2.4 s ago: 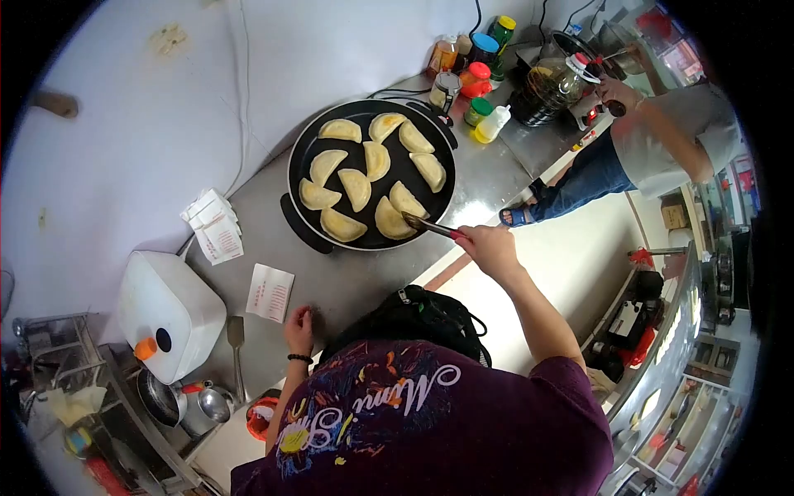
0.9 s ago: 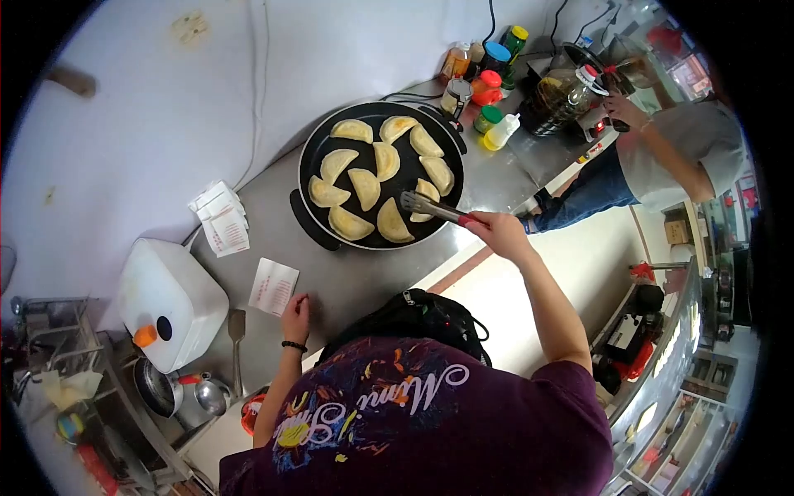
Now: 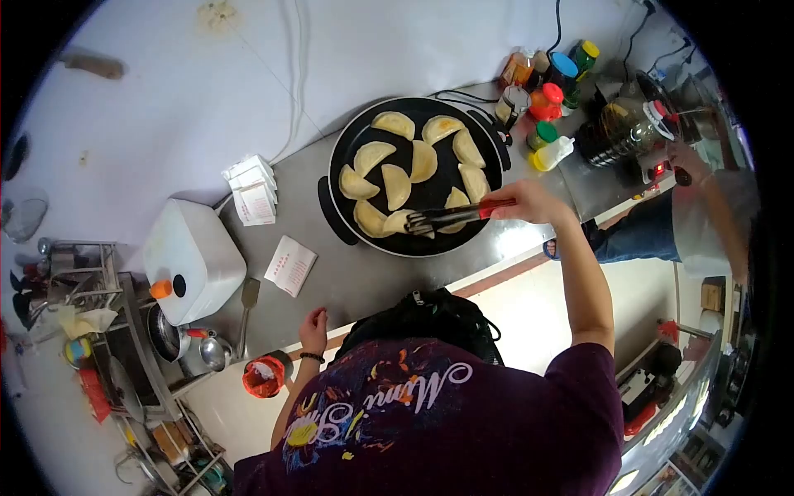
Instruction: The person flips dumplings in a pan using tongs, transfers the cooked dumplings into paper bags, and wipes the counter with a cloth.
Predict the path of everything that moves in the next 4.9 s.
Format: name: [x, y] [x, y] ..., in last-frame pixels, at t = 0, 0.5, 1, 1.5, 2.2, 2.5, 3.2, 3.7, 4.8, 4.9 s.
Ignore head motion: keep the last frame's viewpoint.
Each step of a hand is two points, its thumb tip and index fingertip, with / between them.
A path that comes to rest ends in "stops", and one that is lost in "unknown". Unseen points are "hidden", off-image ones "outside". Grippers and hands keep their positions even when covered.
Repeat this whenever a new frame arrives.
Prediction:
metal tongs with red handle: [454, 216] [446, 234] [450, 254] [471, 228] [472, 229] [484, 211] [463, 190] [453, 174] [442, 160] [438, 160]
half-moon dumpling: [398, 222] [407, 223] [417, 221] stops
left hand: [322, 313]/[322, 309] [320, 289]/[322, 285] [304, 285]/[307, 279] [296, 266]/[293, 251] [302, 274]/[300, 256] [300, 283]/[298, 270] [304, 289]/[299, 269] [306, 286]/[300, 267] [289, 279]/[287, 277] [291, 279]/[289, 277]
right hand: [494, 214]/[486, 199] [479, 255]/[480, 234] [465, 267]/[475, 293] [470, 255]/[485, 259] [474, 260]/[486, 262] [482, 243]/[484, 246] [475, 212]/[475, 224] [471, 198]/[479, 193] [463, 164]/[477, 155] [460, 165]/[473, 154]

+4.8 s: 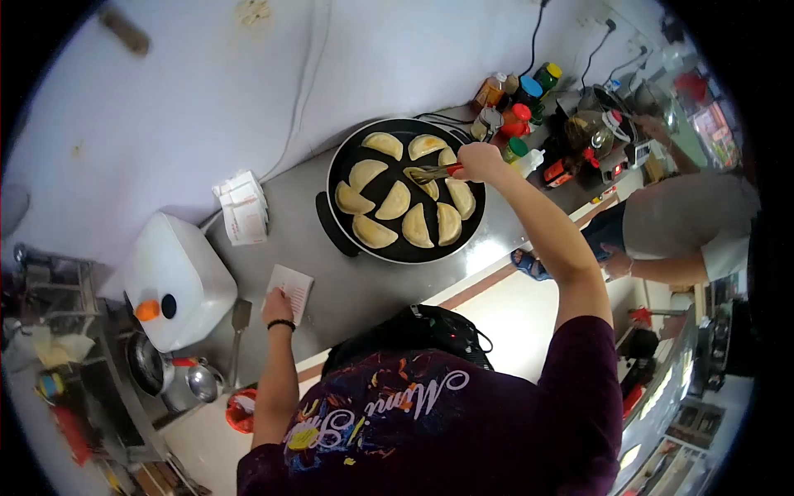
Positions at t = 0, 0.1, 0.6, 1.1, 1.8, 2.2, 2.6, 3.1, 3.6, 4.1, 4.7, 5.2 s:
metal tongs with red handle: [438, 172] [435, 173] [456, 176] [304, 270] [298, 281] [396, 154] [449, 176] [431, 140] [421, 146] [399, 149] [460, 186] [457, 191]
half-moon dumpling: [423, 182] [422, 183] [436, 173] [312, 287] [265, 250] [247, 235] hidden hidden hidden hidden hidden hidden
half-moon dumpling: [383, 144] [383, 144] [383, 144] [383, 144] [383, 144] [383, 144] [383, 144] [383, 144] [383, 144] [376, 142] [437, 177] [440, 185]
white paper bag with red print: [289, 293] [288, 291] [278, 295] [277, 300] [278, 299] [247, 250] [244, 233] stops
left hand: [284, 298]/[282, 297] [286, 298]/[283, 296] [281, 305]/[277, 296] [280, 310]/[277, 304] [274, 304]/[270, 300] [241, 261]/[242, 261] [250, 240]/[239, 241] [291, 321]/[289, 317] [299, 330]/[295, 326] [301, 337]/[298, 333] [287, 313]/[277, 303] [284, 291]/[275, 290]
right hand: [458, 175]/[469, 167] [455, 176]/[465, 167] [481, 183]/[487, 175] [318, 251]/[317, 241] [309, 282]/[313, 268] [429, 182]/[433, 176] [466, 194]/[468, 208] [446, 138]/[462, 152] [447, 157]/[447, 162] [424, 161]/[425, 168] [476, 206]/[485, 198] [472, 205]/[472, 206]

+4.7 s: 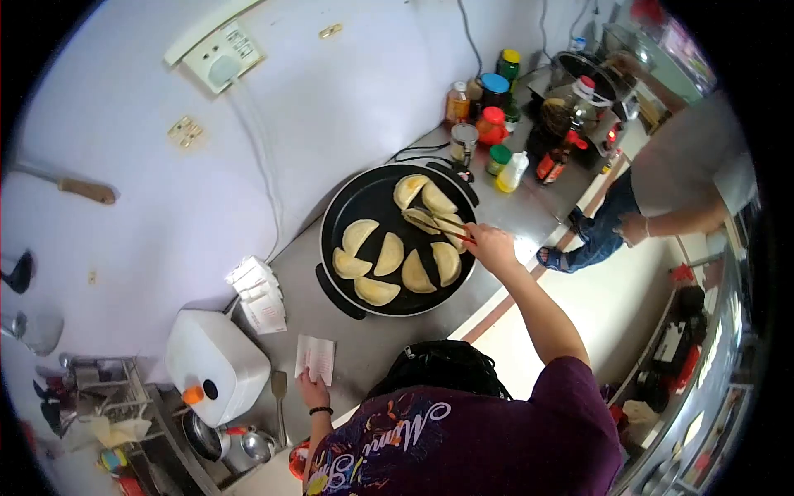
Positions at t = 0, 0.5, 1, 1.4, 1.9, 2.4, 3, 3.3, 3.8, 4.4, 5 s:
metal tongs with red handle: [443, 226] [439, 233] [428, 235] [455, 227] [339, 341] [337, 338] [316, 351] [306, 359] [457, 221] [382, 243] [364, 253]
half-moon dumpling: [421, 221] [427, 230] [419, 229] [434, 221] [331, 357] [330, 353] [320, 371] hidden hidden hidden hidden
half-moon dumpling: [357, 234] [357, 234] [357, 234] [357, 234] [357, 234] [357, 234] [357, 234] [357, 234] [357, 234] [357, 234] [355, 203]
white paper bag with red print: [315, 358] [315, 358] [315, 358] [315, 358] [310, 361] [316, 357] [312, 378] [308, 368] [260, 316] stops
left hand: [318, 377]/[307, 370] [314, 355]/[306, 355] [317, 362]/[311, 362] [316, 373]/[312, 366] [312, 374]/[309, 370] [319, 365]/[316, 363] [312, 380]/[309, 377] [296, 370]/[294, 368] [255, 324]/[249, 325] [326, 360]/[320, 354] [323, 363]/[313, 351]
right hand: [464, 241]/[471, 229] [458, 242]/[459, 242] [451, 241]/[458, 240] [475, 245]/[481, 234] [352, 328]/[352, 314] [349, 325]/[353, 313] [322, 341]/[330, 334] [320, 363]/[327, 347] [475, 234]/[478, 246] [400, 244]/[401, 235] [391, 248]/[391, 248]

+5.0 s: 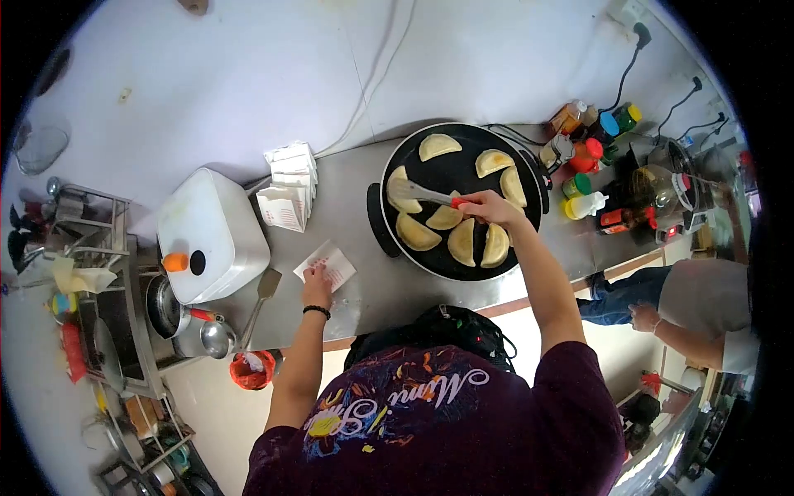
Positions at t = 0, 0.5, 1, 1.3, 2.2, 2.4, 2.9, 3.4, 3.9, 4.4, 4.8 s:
metal tongs with red handle: [431, 196] [471, 177] [435, 176] [438, 181] [441, 178] [409, 202] [335, 252] [420, 168] [446, 260] [438, 235] [436, 211]
half-moon dumpling: [401, 191] [420, 179] [404, 178] [414, 183] [401, 189] [346, 223] [313, 274] [288, 228] hidden hidden hidden
half-moon dumpling: [416, 233] [416, 233] [416, 233] [416, 233] [416, 233] [416, 233] [416, 233] [416, 233] [416, 233] [416, 233] [405, 190]
white paper bag with red print: [325, 267] [325, 267] [326, 272] [326, 272] [324, 269] [321, 270] [312, 277] [287, 239] [283, 219] stops
left hand: [327, 282]/[323, 265] [328, 283]/[322, 267] [324, 277]/[318, 273] [324, 278]/[320, 274] [319, 279]/[316, 274] [317, 283]/[314, 275] [316, 284]/[313, 279] [277, 250]/[277, 251] [289, 237]/[277, 236] [328, 274]/[323, 258] [325, 273]/[321, 268]
right hand: [461, 206]/[457, 206] [493, 195]/[494, 196] [468, 179]/[465, 175] [476, 191]/[469, 172] [471, 181]/[469, 169] [441, 200]/[437, 186] [348, 244]/[354, 235] [458, 194]/[465, 191] [468, 291]/[477, 264] [456, 248]/[453, 265] [452, 222]/[452, 243]

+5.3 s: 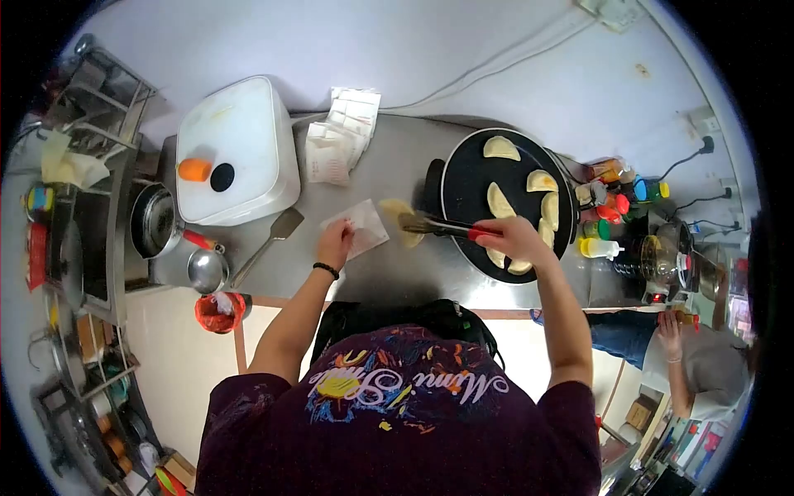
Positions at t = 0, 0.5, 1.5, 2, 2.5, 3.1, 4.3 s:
metal tongs with red handle: [447, 228] [395, 219] [396, 233] [536, 226] [543, 227] [550, 219] [562, 266]
half-moon dumpling: [403, 221] [381, 241] hidden hidden hidden hidden hidden
half-moon dumpling: [499, 201] [499, 201] [499, 201] [499, 201] [526, 191] [503, 176] [503, 176]
half-moon dumpling: [546, 233] [546, 233] [546, 233] [546, 233] [546, 233] [546, 233] [560, 247]
white paper bag with red print: [357, 228] [349, 231] [359, 227] [325, 175] [324, 183] stops
left hand: [349, 234]/[348, 223] [345, 236]/[347, 232] [351, 228]/[353, 223] [322, 191]/[314, 186] [337, 204]/[318, 196] [357, 233]/[354, 224] [359, 230]/[353, 225]
right hand: [481, 241]/[477, 229] [421, 208]/[423, 205] [410, 240]/[418, 241] [548, 261]/[561, 247] [557, 240]/[543, 256] [566, 231]/[559, 246] [560, 290]/[570, 290]

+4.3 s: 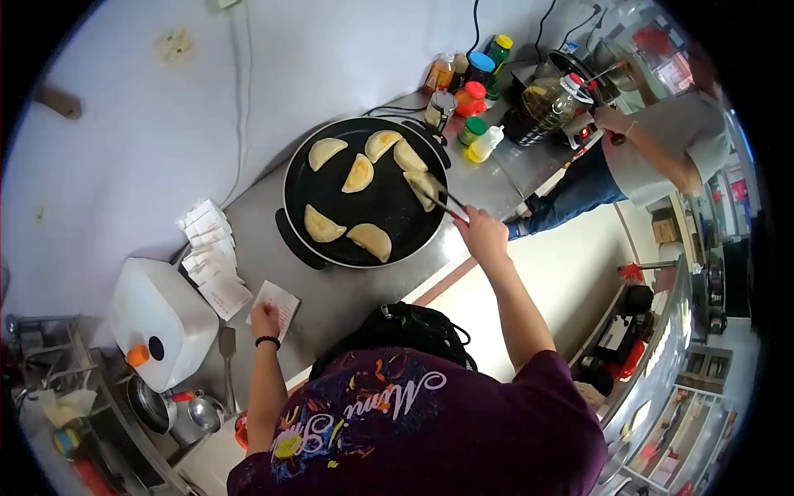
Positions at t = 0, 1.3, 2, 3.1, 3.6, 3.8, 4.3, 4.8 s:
metal tongs with red handle: [442, 200] [395, 173] [407, 196] [434, 173] [438, 200] [422, 169] [351, 158] [411, 182]
half-moon dumpling: [326, 151] [326, 151] [326, 151] [326, 151] [326, 151] [326, 151] [320, 152] [418, 164]
half-moon dumpling: [422, 188] [364, 197] [363, 190] [348, 189] stops
half-moon dumpling: [409, 156] [409, 156] [409, 156] [413, 161] [409, 196] [394, 205] stops
right hand: [457, 222]/[469, 213] [415, 186]/[426, 198] [431, 216]/[433, 199] [447, 193]/[455, 192] [453, 217]/[465, 214] [437, 190]/[448, 180] [365, 166]/[368, 182] [430, 207]/[439, 187]

